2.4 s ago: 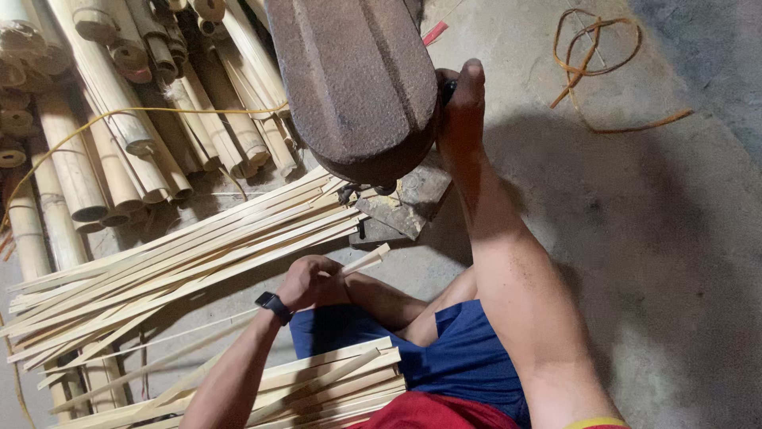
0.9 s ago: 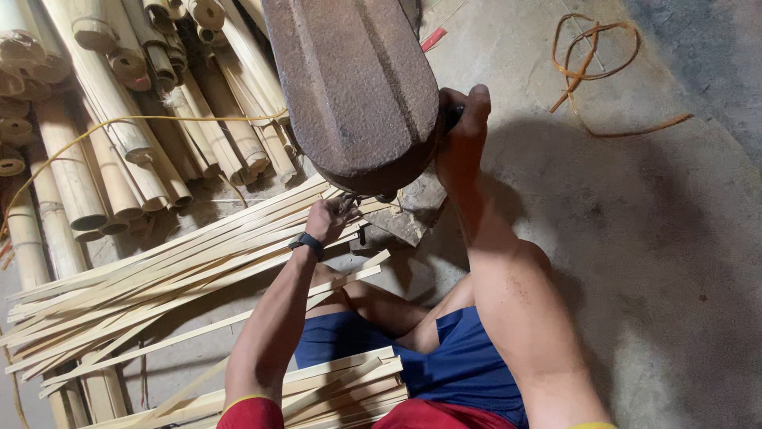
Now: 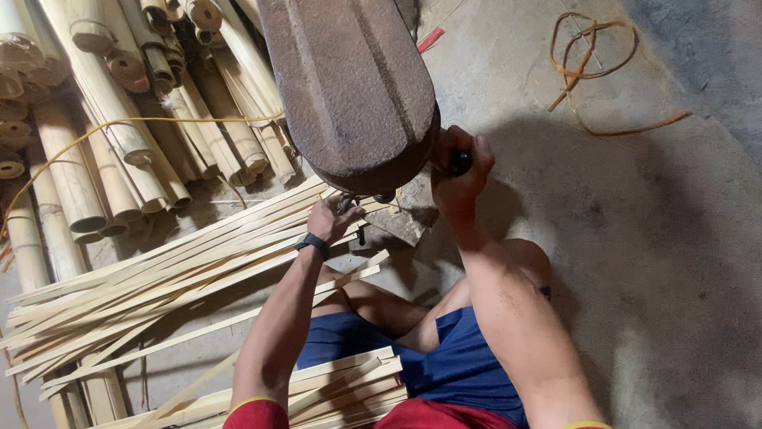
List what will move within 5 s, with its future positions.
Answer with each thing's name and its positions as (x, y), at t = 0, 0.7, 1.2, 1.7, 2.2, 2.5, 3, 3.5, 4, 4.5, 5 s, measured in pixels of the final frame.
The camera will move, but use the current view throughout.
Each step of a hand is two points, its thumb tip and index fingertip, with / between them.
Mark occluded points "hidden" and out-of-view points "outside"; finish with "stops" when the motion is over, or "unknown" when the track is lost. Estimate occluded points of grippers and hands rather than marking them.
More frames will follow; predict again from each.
drill press lever with black knob: (458, 162) (443, 92) (445, 92) (445, 97) (448, 107) (451, 132) (459, 154) (460, 165) (438, 85) (442, 76) (445, 81)
thin bamboo strip: (214, 327) (214, 327) (214, 323) (217, 284) (217, 284) (214, 286) (214, 286) (214, 286) (212, 285) (200, 294) (200, 294)
thin bamboo strip: (268, 337) (268, 337) (268, 337) (268, 337) (268, 337) (268, 337) (268, 337) (268, 337) (268, 337) (268, 337) (232, 323)
left hand: (362, 209)/(349, 204) (360, 208)/(347, 201) (347, 272)/(347, 267) (353, 212)/(339, 216) (362, 211)/(348, 208) (360, 210)/(350, 206) (362, 210)/(350, 208) (361, 210)/(351, 205) (360, 209)/(349, 198) (346, 235)/(334, 227) (350, 232)/(350, 234)
right hand: (485, 133)/(453, 157) (471, 72)/(419, 94) (473, 70)/(424, 95) (474, 70)/(423, 103) (472, 74)/(436, 117) (482, 104)/(445, 137) (485, 129)/(449, 153) (485, 142)/(452, 165) (467, 67)/(425, 97) (471, 55)/(412, 72) (474, 57)/(415, 72)

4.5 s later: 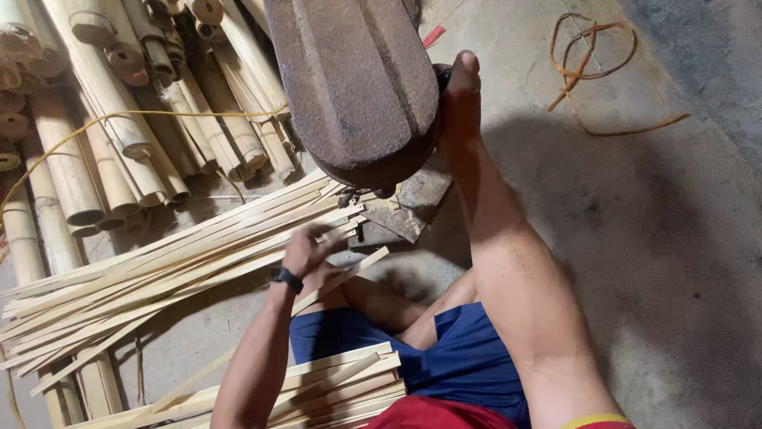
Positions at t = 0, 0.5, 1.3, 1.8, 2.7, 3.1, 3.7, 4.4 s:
drill press lever with black knob: (443, 75) (446, 79) (447, 81) (460, 115) (464, 140) (464, 150) (465, 159) (449, 75)
thin bamboo strip: (264, 331) (230, 320) (207, 284) (210, 279) (210, 278) (210, 278) (212, 276) (182, 275)
left hand: (344, 233)/(332, 225) (348, 230)/(349, 232) (362, 209)/(352, 206) (362, 205)/(357, 202) (357, 207)/(358, 204) (358, 207)/(358, 204) (363, 207)/(356, 206) (328, 191)/(324, 190)
right hand: (472, 55)/(413, 71) (476, 56)/(416, 71) (477, 63)/(410, 74) (490, 87)/(426, 98) (492, 112)/(454, 140) (492, 123)/(456, 150) (490, 133)/(456, 158) (477, 53)/(424, 68)

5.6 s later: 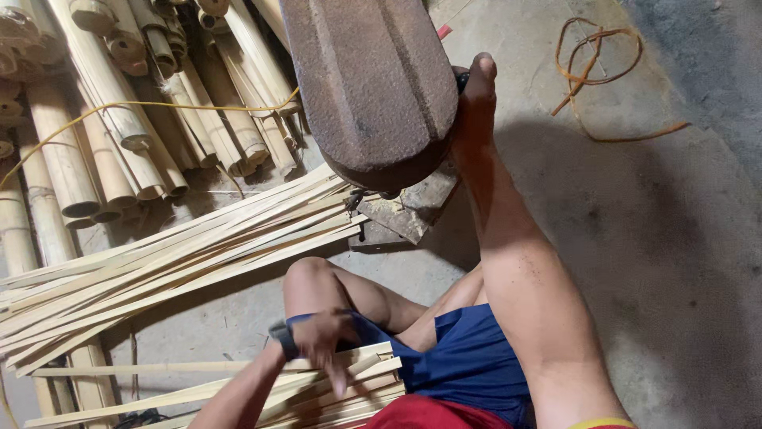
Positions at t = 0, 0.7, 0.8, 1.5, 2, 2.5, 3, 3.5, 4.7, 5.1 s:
drill press lever with black knob: (462, 80) (460, 90) (462, 88) (462, 89) (459, 94) (466, 110) (474, 145) (473, 156) (462, 74) (460, 70)
bunch of bamboo strips: (280, 381) (222, 346) stops
thin bamboo strip: hidden hidden (222, 343) (198, 276) (196, 275) (197, 265) (200, 262) (197, 265) (186, 267) hidden
left hand: (345, 360)/(352, 334) (331, 289)/(325, 275) (334, 278)/(335, 266) (349, 211)/(344, 206) (362, 207)/(360, 202) (365, 203)/(362, 196) (368, 205)/(363, 199) (364, 204)/(359, 200) (332, 216)/(325, 204) (352, 225)/(350, 227)
right hand: (494, 54)/(429, 68) (495, 69)/(430, 75) (493, 69)/(427, 73) (494, 65)/(428, 76) (493, 70)/(425, 78) (505, 87)/(435, 85) (509, 122)/(466, 146) (502, 133)/(466, 155) (497, 58)/(432, 63) (496, 54)/(432, 66)

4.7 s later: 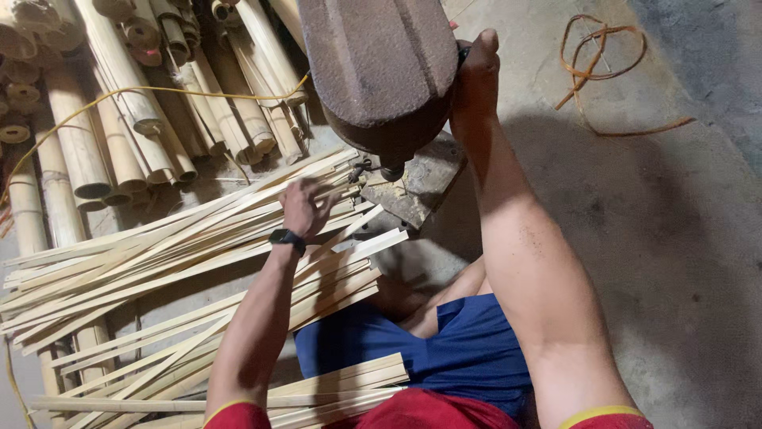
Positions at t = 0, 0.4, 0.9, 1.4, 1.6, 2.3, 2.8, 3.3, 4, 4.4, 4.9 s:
drill press lever with black knob: (463, 52) (461, 49) (461, 50) (463, 51) (467, 68) (473, 122) (473, 135) (462, 44) (459, 50) (459, 59) (461, 61)
thin bamboo strip: (232, 316) (232, 302) (211, 260) (213, 260) (213, 262) (213, 262) (215, 262) (194, 253) hidden hidden hidden
left hand: (334, 199)/(328, 188) (354, 208)/(352, 210) (353, 205)/(360, 199) (366, 194)/(363, 189) (367, 196)/(363, 191) (367, 196)/(364, 190) (367, 196)/(363, 190) (340, 198)/(336, 192) (360, 200)/(351, 195) (359, 199)/(355, 195) (364, 199)/(362, 194)
right hand: (497, 35)/(434, 43) (496, 31)/(434, 47) (493, 33)/(429, 40) (498, 29)/(430, 46) (505, 51)/(436, 58) (500, 97)/(464, 125) (500, 111)/(466, 135) (498, 13)/(446, 55) (494, 21)/(437, 56) stops

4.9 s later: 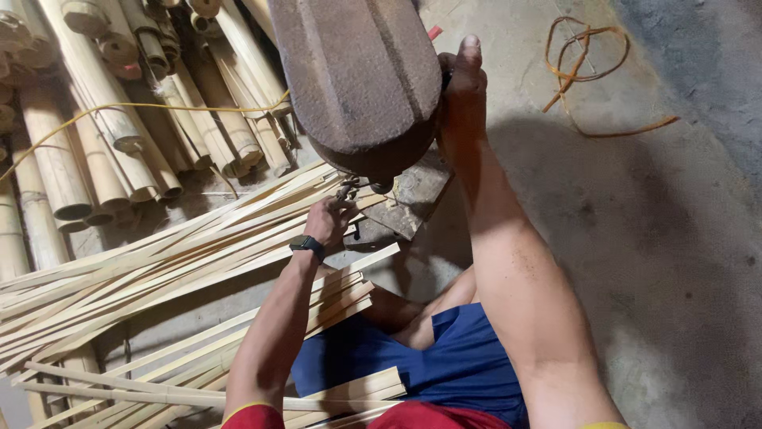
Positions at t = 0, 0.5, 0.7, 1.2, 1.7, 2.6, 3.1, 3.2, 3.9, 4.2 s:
drill press lever with black knob: (445, 76) (453, 108) (459, 121) (460, 136) (459, 148) (445, 59) (442, 70) (443, 66) (445, 81) (452, 98)
thin bamboo strip: (208, 279) (206, 278) (206, 277) (204, 277) (203, 278) (180, 260) stops
thin bamboo strip: (221, 325) (221, 325) (221, 325) (221, 325) (221, 325) (221, 325) (219, 312) (218, 299) (195, 272) (195, 271)
left hand: (354, 210)/(352, 205) (356, 210)/(353, 205) (357, 210)/(354, 205) (357, 210)/(354, 205) (356, 209)/(353, 204) (331, 215)/(332, 213) (357, 239)/(367, 229) (354, 226)/(359, 214) (359, 207)/(357, 203) (363, 207)/(357, 204)
right hand: (478, 41)/(420, 68) (487, 74)/(445, 109) (488, 91)/(451, 124) (485, 106)/(452, 138) (484, 116)/(452, 146) (465, 40)/(424, 62) (474, 45)/(420, 62) (475, 45)/(420, 60) (479, 57)/(422, 72) (481, 70)/(435, 97)

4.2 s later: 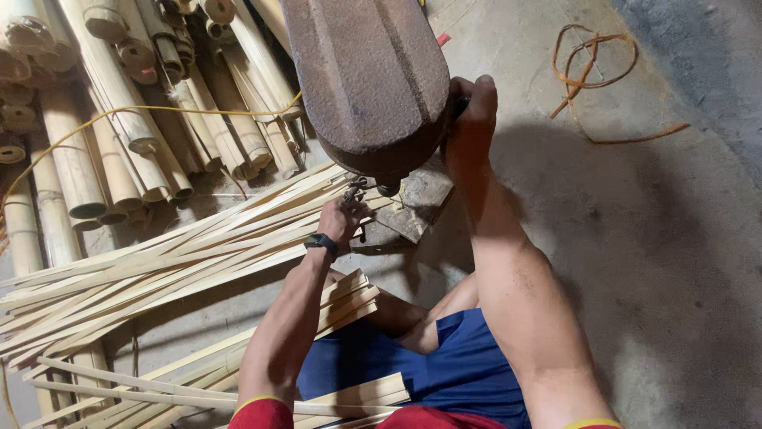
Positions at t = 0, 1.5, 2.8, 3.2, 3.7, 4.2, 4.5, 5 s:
drill press lever with black knob: (458, 104) (463, 84) hidden hidden hidden hidden hidden hidden
thin bamboo strip: hidden hidden (214, 359) (231, 329) (229, 286) stops
thin bamboo strip: (214, 394) (214, 394) (214, 394) (214, 394) (243, 341) (242, 288) (234, 271) (222, 259)
left hand: (369, 211)/(363, 208) (370, 208)/(367, 206) (334, 291)/(334, 283) (345, 248)/(348, 233) (342, 294)/(338, 238) (317, 263)/(319, 259) (325, 241)/(333, 214) (343, 217)/(340, 210)
right hand: (487, 76)/(442, 102) (489, 50)/(464, 88) (474, 56)/(451, 67) (469, 52)/(446, 62) (474, 52)/(453, 63) (466, 57)/(446, 65) (464, 54)/(442, 63) (464, 54)/(442, 50)

